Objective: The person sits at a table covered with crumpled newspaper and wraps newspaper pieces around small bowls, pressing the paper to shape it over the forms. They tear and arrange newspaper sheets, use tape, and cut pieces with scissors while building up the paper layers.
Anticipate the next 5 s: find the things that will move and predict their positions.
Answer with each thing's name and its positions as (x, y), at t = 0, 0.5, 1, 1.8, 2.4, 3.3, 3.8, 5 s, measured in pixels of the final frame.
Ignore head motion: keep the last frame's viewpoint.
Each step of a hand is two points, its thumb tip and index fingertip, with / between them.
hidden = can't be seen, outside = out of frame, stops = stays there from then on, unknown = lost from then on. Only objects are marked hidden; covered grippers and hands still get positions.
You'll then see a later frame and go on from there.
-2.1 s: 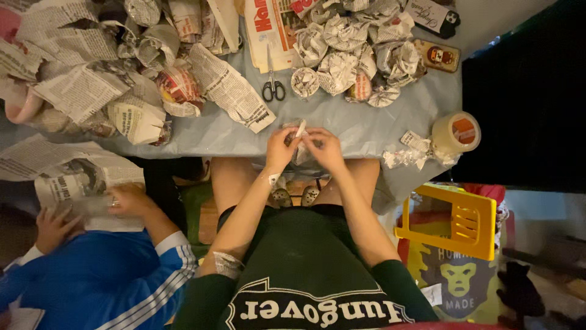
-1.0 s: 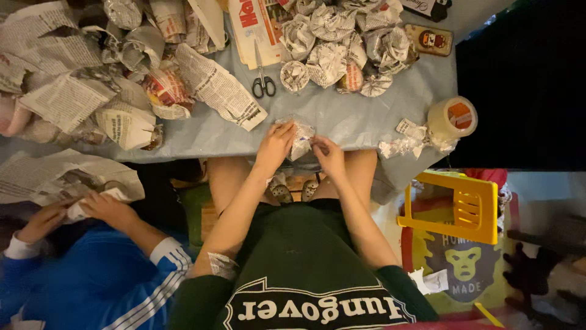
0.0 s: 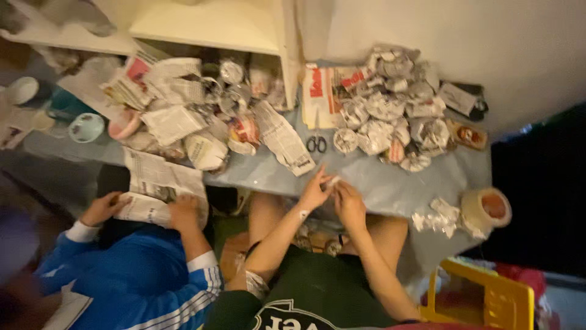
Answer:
left hand: (336, 186)/(328, 159) (305, 125)/(308, 116) outside (330, 189)/(330, 194) (336, 191)/(337, 189) (330, 192)/(332, 192) (329, 197)/(336, 191) (333, 208)/(341, 201)
right hand: (335, 196)/(337, 185) (332, 187)/(336, 184) (334, 192)/(337, 187) (338, 211)/(336, 196) (342, 194)/(346, 191) (360, 212)/(361, 209) (356, 223)/(358, 220) (341, 204)/(361, 185)

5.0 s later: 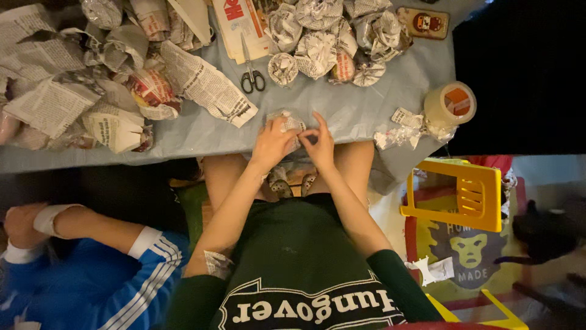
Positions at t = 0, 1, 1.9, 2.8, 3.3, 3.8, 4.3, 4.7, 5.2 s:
newspaper-wrapped small bowl: (287, 130) (285, 129) (284, 126) (281, 111) (279, 115) (280, 118) (281, 119) (280, 120) (288, 119)
left hand: (292, 142)/(298, 132) (287, 139)/(295, 132) (288, 135)/(282, 113) (285, 117)/(282, 112) outside (171, 4)/outside (253, 148)/(239, 122) (264, 139)/(241, 118) (291, 140)/(273, 105)
right hand: (299, 136)/(314, 109) (297, 137)/(303, 137) (288, 142)/(294, 122) (280, 110)/(279, 91) (282, 114)/(284, 94) (284, 115)/(286, 97) (289, 120)/(289, 102) (278, 136)/(290, 105) (308, 136)/(331, 107)

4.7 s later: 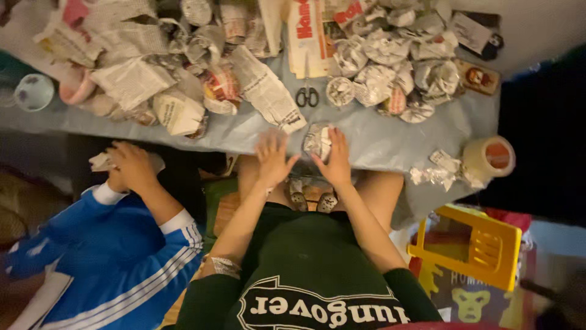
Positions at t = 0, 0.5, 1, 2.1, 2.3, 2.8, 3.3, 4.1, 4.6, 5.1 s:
newspaper-wrapped small bowl: (319, 141) (327, 142) (367, 149) (385, 137) stops
roll of clear packing tape: (489, 158) (489, 158) (489, 158) (367, 176) (351, 176) (335, 178) (371, 183) (361, 183) (358, 189) (357, 181)
left hand: (299, 155)/(283, 131) (326, 162)/(317, 126) (360, 162)/(366, 132) (351, 177)/(355, 149) (334, 180)/(336, 155) (313, 166)/(312, 163) (328, 170)/(328, 171) (316, 164)/(311, 161) (320, 158)/(315, 148) (336, 159)/(337, 154)
right hand: (314, 156)/(333, 130) (342, 162)/(369, 140) (408, 166)/(425, 156) (357, 204)/(365, 189) (345, 203)/(350, 188) (335, 200)/(340, 184) (363, 185)/(376, 180) (353, 194)/(363, 176) (362, 207)/(363, 182) (364, 200)/(365, 181)

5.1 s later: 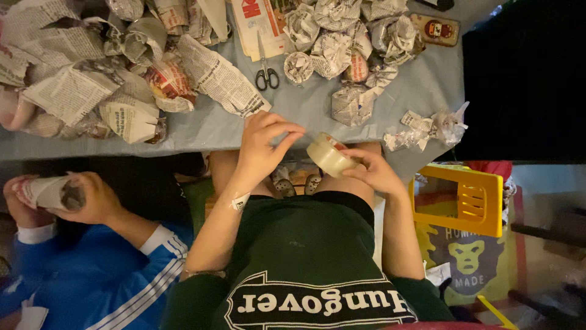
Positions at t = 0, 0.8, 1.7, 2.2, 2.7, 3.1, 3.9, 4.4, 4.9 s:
roll of clear packing tape: (331, 155) (346, 144) (341, 151) (383, 134) (404, 123) (401, 123) stops
black-handled scissors: (266, 69) (266, 69) (266, 69) (266, 69) (266, 69) (266, 69) (267, 68) (321, 177) (312, 148)
left hand: (300, 135)/(300, 130) (260, 142)/(260, 137) (235, 128)/(236, 125) (241, 130)/(241, 126) (279, 141)/(279, 136) (276, 151)/(277, 146) (282, 145)/(283, 141) (280, 132)/(282, 130) (262, 121)/(262, 119)
right hand: (342, 173)/(340, 153) (368, 126)/(356, 133) (343, 148)/(346, 146) (380, 128)/(387, 122) (398, 123)/(401, 122) (377, 122)/(382, 120) (273, 76)/(279, 76) (330, 189)/(325, 189) (310, 154)/(312, 159)

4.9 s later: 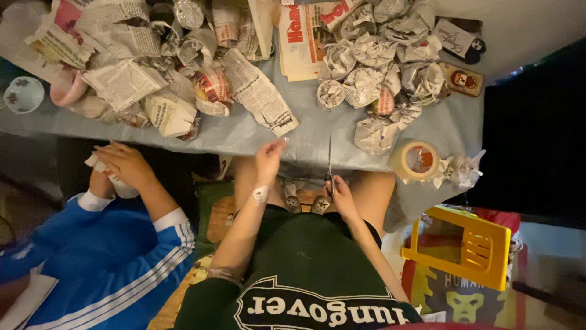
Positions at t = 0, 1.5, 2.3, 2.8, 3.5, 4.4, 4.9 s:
newspaper-wrapped small bowl: (375, 136) (365, 142) (361, 141) (362, 142) (360, 143) (371, 146) (364, 145)
black-handled scissors: (330, 174) (317, 145) stops
left hand: (284, 140)/(284, 139) (349, 143)/(351, 139) (359, 137)/(359, 134) (359, 140)/(357, 135) (358, 134)/(346, 121) (354, 161)/(373, 119) (356, 173)/(370, 127)
right hand: (324, 179)/(325, 184) (357, 148)/(367, 133) (357, 148)/(363, 136) (361, 143)/(368, 140) (368, 130)/(381, 137) (379, 149)/(389, 135) (369, 169)/(374, 158)

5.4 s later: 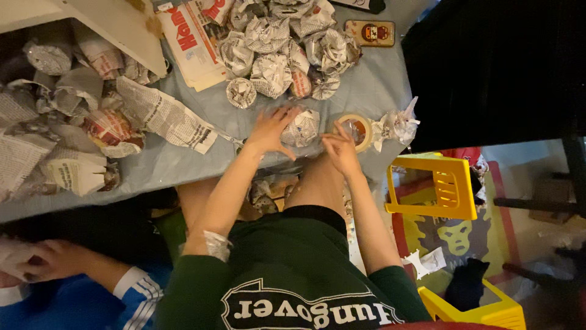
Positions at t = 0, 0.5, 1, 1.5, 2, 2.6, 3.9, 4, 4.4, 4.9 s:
newspaper-wrapped small bowl: (300, 126) (302, 125) (254, 33) outside outside stops
roll of clear packing tape: (353, 132) (353, 132) (353, 132) (353, 132) (353, 132) (353, 132) (332, 124) (330, 123) (331, 124) (343, 129)
left hand: (295, 162)/(299, 105) (309, 143)/(307, 104) (230, 30)/(254, 26) outside (315, 142)/(314, 142) (298, 140)/(293, 151) (261, 154)/(263, 148) (259, 151)/(261, 143) (255, 144)/(251, 146) (231, 155)/(227, 156)
right hand: (320, 138)/(318, 137) (318, 153)/(318, 141) (314, 155)/(318, 144) (314, 166)/(316, 151) (319, 146)/(314, 136) (321, 144)/(322, 118) (322, 139)/(327, 128) (320, 136)/(326, 128) (332, 143)/(339, 134) (334, 128)/(345, 124)

